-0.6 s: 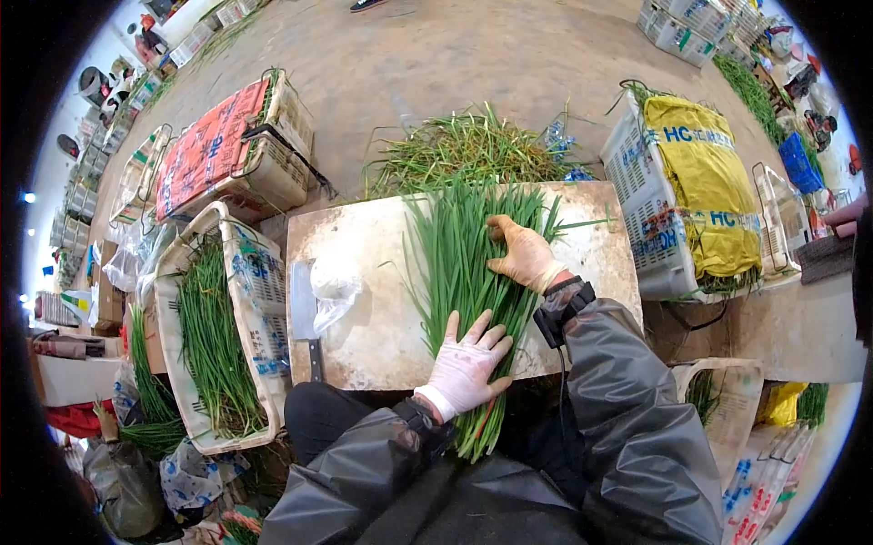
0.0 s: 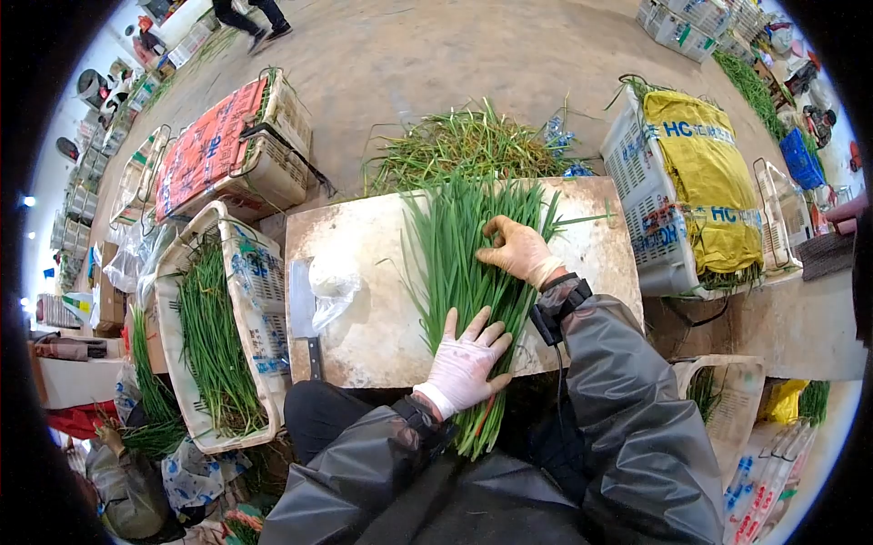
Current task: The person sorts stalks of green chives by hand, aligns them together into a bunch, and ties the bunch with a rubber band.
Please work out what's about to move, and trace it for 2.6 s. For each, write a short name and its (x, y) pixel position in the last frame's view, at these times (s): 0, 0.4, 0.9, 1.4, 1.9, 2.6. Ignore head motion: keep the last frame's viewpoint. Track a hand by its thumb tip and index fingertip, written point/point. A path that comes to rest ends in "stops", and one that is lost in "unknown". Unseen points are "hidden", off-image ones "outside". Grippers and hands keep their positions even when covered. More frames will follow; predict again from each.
right hand: (488, 256)/(492, 233) (495, 254)/(496, 236) (494, 255)/(485, 242) (487, 255)/(490, 249) (521, 208)/(524, 208) (490, 256)/(495, 249)

